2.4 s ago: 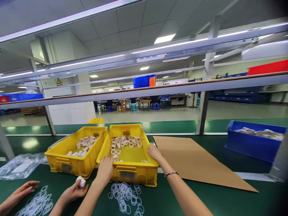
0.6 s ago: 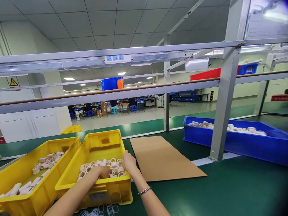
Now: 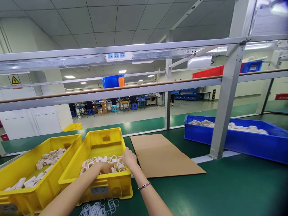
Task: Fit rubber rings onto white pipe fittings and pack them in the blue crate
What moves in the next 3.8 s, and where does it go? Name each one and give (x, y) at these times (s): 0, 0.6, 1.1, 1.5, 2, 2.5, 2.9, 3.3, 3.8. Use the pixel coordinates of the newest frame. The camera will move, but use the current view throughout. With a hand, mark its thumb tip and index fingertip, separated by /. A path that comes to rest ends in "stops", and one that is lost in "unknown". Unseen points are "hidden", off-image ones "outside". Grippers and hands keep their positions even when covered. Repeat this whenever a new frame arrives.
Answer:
handful of white plastic nuts: hidden hidden hidden (111, 165) (105, 152) (90, 199) outside outside outside
left hand: (113, 181)/(115, 171) (113, 175)/(113, 171) (113, 173)/(111, 172) (114, 164)/(110, 164) (110, 151)/(108, 150) (88, 184)/(88, 182) outside outside outside
right hand: (124, 153)/(125, 152) (123, 153)/(125, 153) (123, 154)/(126, 154) (123, 154)/(126, 154) (121, 153)/(125, 154) (108, 190)/(109, 182) outside outside outside

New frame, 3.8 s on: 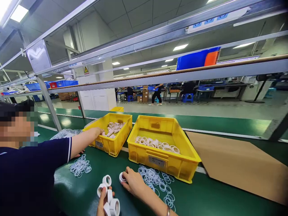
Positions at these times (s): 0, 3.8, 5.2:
left hand: (106, 187)/(109, 187) (143, 126)/(148, 130) unknown

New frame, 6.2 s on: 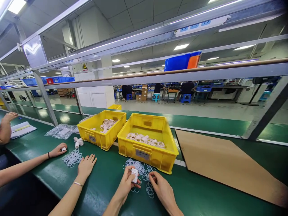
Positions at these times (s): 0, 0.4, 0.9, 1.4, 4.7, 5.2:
white pipe fitting: (134, 175) (139, 183) (141, 191) (141, 190) (107, 175) (107, 175)
thin rubber ring: (151, 175) (154, 177) (144, 187) (145, 187) hidden hidden
left hand: (126, 168)/(126, 165) (140, 181)/(140, 176) (147, 194)/(145, 185) (140, 182)/(145, 184) unknown
right hand: (150, 175)/(149, 179) (152, 176)/(153, 178) (144, 187)/(146, 193) (146, 185)/(149, 191) unknown

